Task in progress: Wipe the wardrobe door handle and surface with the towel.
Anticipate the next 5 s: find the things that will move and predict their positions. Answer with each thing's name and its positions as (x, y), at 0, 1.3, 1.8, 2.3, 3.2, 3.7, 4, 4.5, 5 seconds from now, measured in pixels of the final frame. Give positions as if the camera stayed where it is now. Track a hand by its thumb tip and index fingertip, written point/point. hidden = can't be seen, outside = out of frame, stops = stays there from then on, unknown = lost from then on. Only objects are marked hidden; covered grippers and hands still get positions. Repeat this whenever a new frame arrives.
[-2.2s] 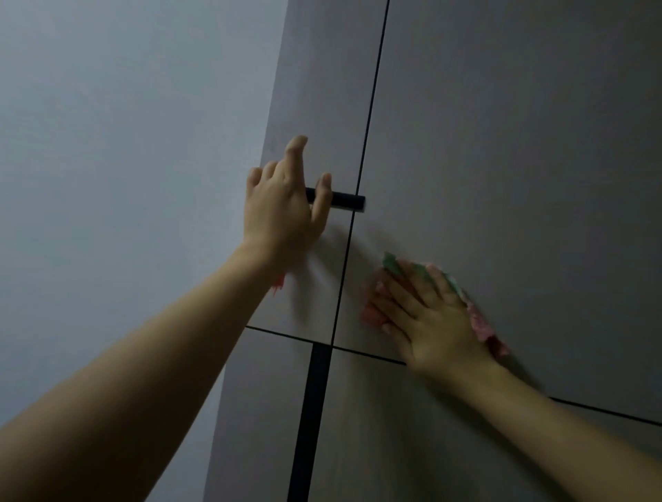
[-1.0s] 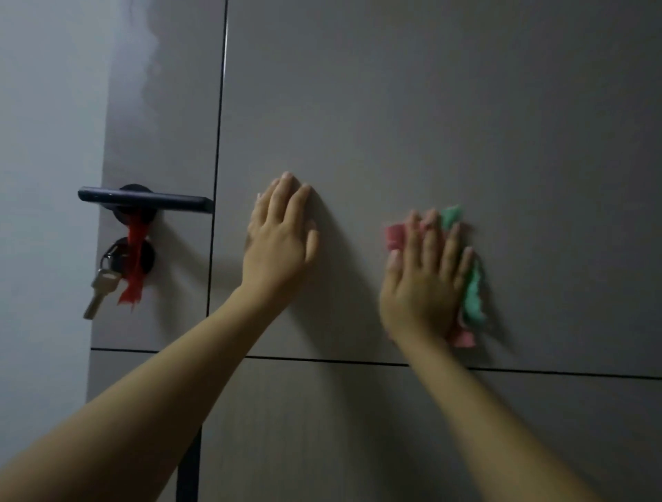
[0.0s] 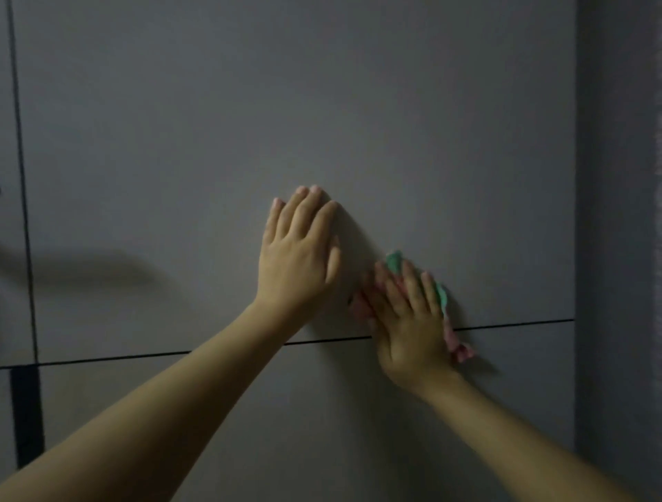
pink and green towel: (407, 305) (518, 345) (471, 348) (422, 357) (243, 362) (153, 360) (31, 346) outside (27, 394)
left hand: (334, 236)/(325, 204) (368, 249)/(320, 197) (371, 249)/(325, 191) (370, 247)/(329, 191) (101, 401)/(83, 349) outside outside outside outside
right hand: (368, 306)/(364, 269) (489, 328)/(497, 292) (437, 342)/(434, 301) (383, 350)/(376, 313) (204, 380)/(179, 349) (117, 384)/(89, 352) outside outside outside

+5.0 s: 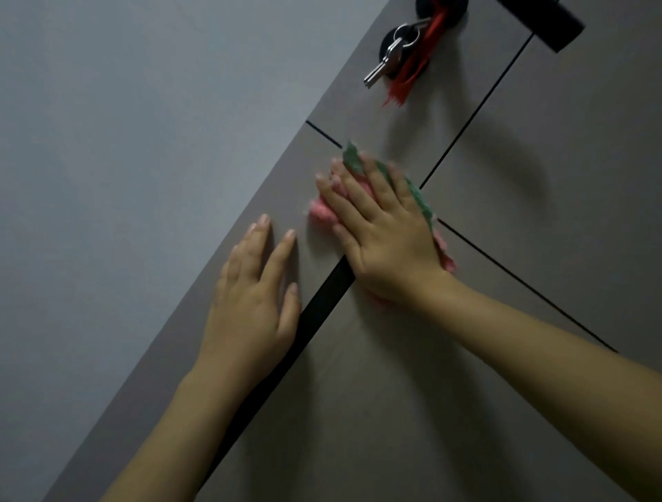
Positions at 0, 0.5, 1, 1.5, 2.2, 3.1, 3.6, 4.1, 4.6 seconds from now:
pink and green towel: (381, 215) (386, 270) (345, 286) (304, 289) (385, 312) (313, 397) (281, 400) (266, 443) (228, 459)
left hand: (297, 282)/(288, 229) (291, 300)/(280, 241) (247, 329)/(231, 274) (219, 350)/(200, 298) (215, 386)/(209, 333) (185, 404)/(176, 353) (156, 431)/(144, 378) (116, 462)/(113, 401) (98, 487)/(86, 426)
right hand: (336, 220)/(329, 176) (346, 271)/(339, 226) (307, 288)/(302, 245) (266, 292)/(258, 250) (350, 303)/(350, 255) (276, 399)/(259, 354) (245, 414)/(227, 370) (231, 455)/(214, 410) (189, 480)/(171, 433)

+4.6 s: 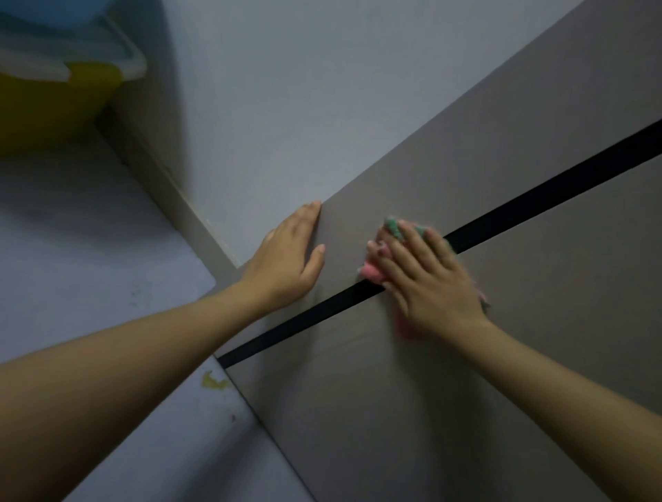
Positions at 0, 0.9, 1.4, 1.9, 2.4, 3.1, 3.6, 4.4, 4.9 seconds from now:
pink and green towel: (419, 275) (503, 309) (611, 360) outside outside outside outside outside outside
left hand: (322, 245)/(314, 200) (389, 260)/(376, 202) (517, 316)/(507, 249) outside/(648, 237) outside outside outside outside outside
right hand: (382, 276)/(375, 234) (469, 292)/(483, 250) (575, 334)/(587, 292) outside outside outside outside outside outside

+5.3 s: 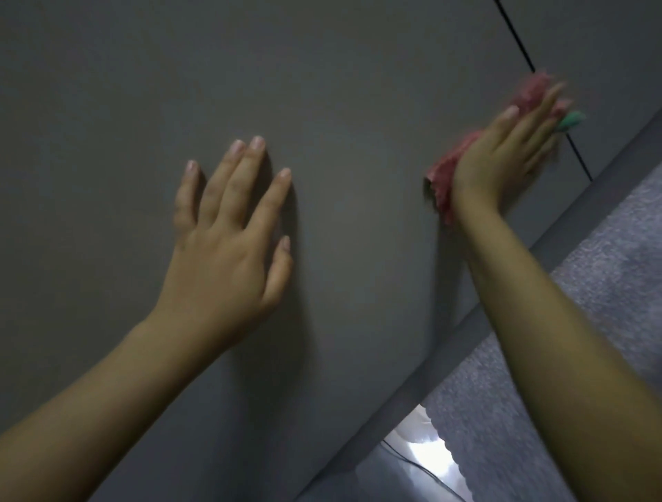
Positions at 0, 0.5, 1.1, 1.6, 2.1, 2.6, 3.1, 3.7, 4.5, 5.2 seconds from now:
pink and green towel: (499, 147) (407, 283) (388, 327) (404, 317) (385, 328) (343, 302) (225, 225) outside outside outside
left hand: (283, 231)/(275, 167) (294, 262)/(290, 198) (295, 304)/(292, 245) (301, 303)/(296, 244) (292, 303)/(290, 243) (234, 310)/(231, 238) (22, 302)/outside outside outside outside
right hand: (517, 115)/(554, 103) (420, 260)/(448, 253) (390, 305)/(422, 294) (417, 294)/(444, 289) (395, 305)/(424, 294) (321, 286)/(355, 261) (175, 227)/(177, 169) outside outside outside

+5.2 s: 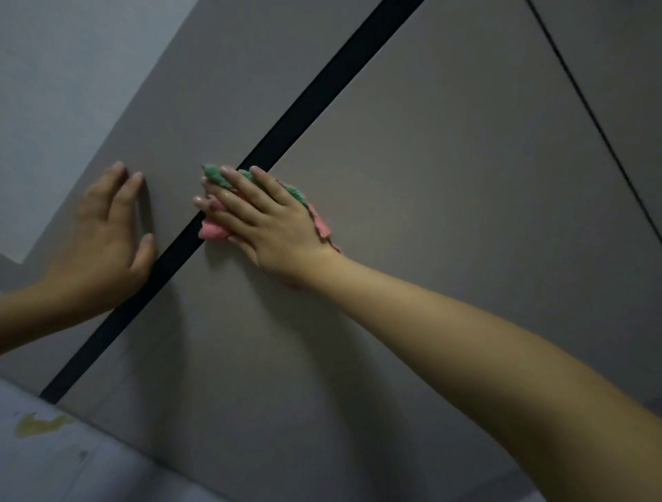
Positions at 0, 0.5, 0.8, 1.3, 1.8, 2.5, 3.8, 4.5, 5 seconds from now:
pink and green towel: (264, 212) (235, 257) (179, 223) (172, 180) (187, 233) (120, 312) (110, 386) (150, 311) (153, 346)
left hand: (147, 234)/(129, 173) (133, 229)/(106, 172) (99, 245)/(80, 185) (66, 246)/(55, 179) (61, 273)/(51, 210) (67, 271)/(49, 217) (60, 270)/(68, 257) (60, 269)/(68, 259) (61, 270)/(66, 266)
right hand: (232, 226)/(216, 198) (217, 265)/(198, 245) (145, 232)/(128, 192) (121, 187)/(103, 132) (150, 240)/(126, 195) (102, 331)/(61, 311) (87, 412)/(43, 399) (139, 315)/(105, 281) (137, 359)/(99, 330)

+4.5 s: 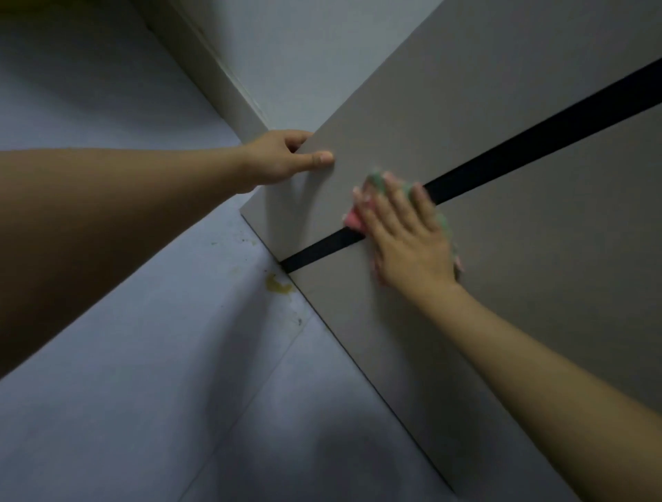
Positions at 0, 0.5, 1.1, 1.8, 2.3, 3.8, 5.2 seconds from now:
pink and green towel: (401, 226) (385, 260) (447, 272) (520, 292) (474, 281) (379, 323) (343, 322)
left hand: (331, 155)/(334, 146) (331, 157)/(327, 154) (354, 151)/(340, 149) (419, 169)/(318, 134) (424, 173)/(321, 140) (409, 174)/(315, 146) (408, 178)/(313, 148)
right hand: (386, 226)/(369, 180) (367, 267)/(344, 228) (414, 272)/(440, 233) (488, 285)/(518, 241) (452, 273)/(456, 235) (374, 335)/(356, 304) (326, 328)/(321, 299)

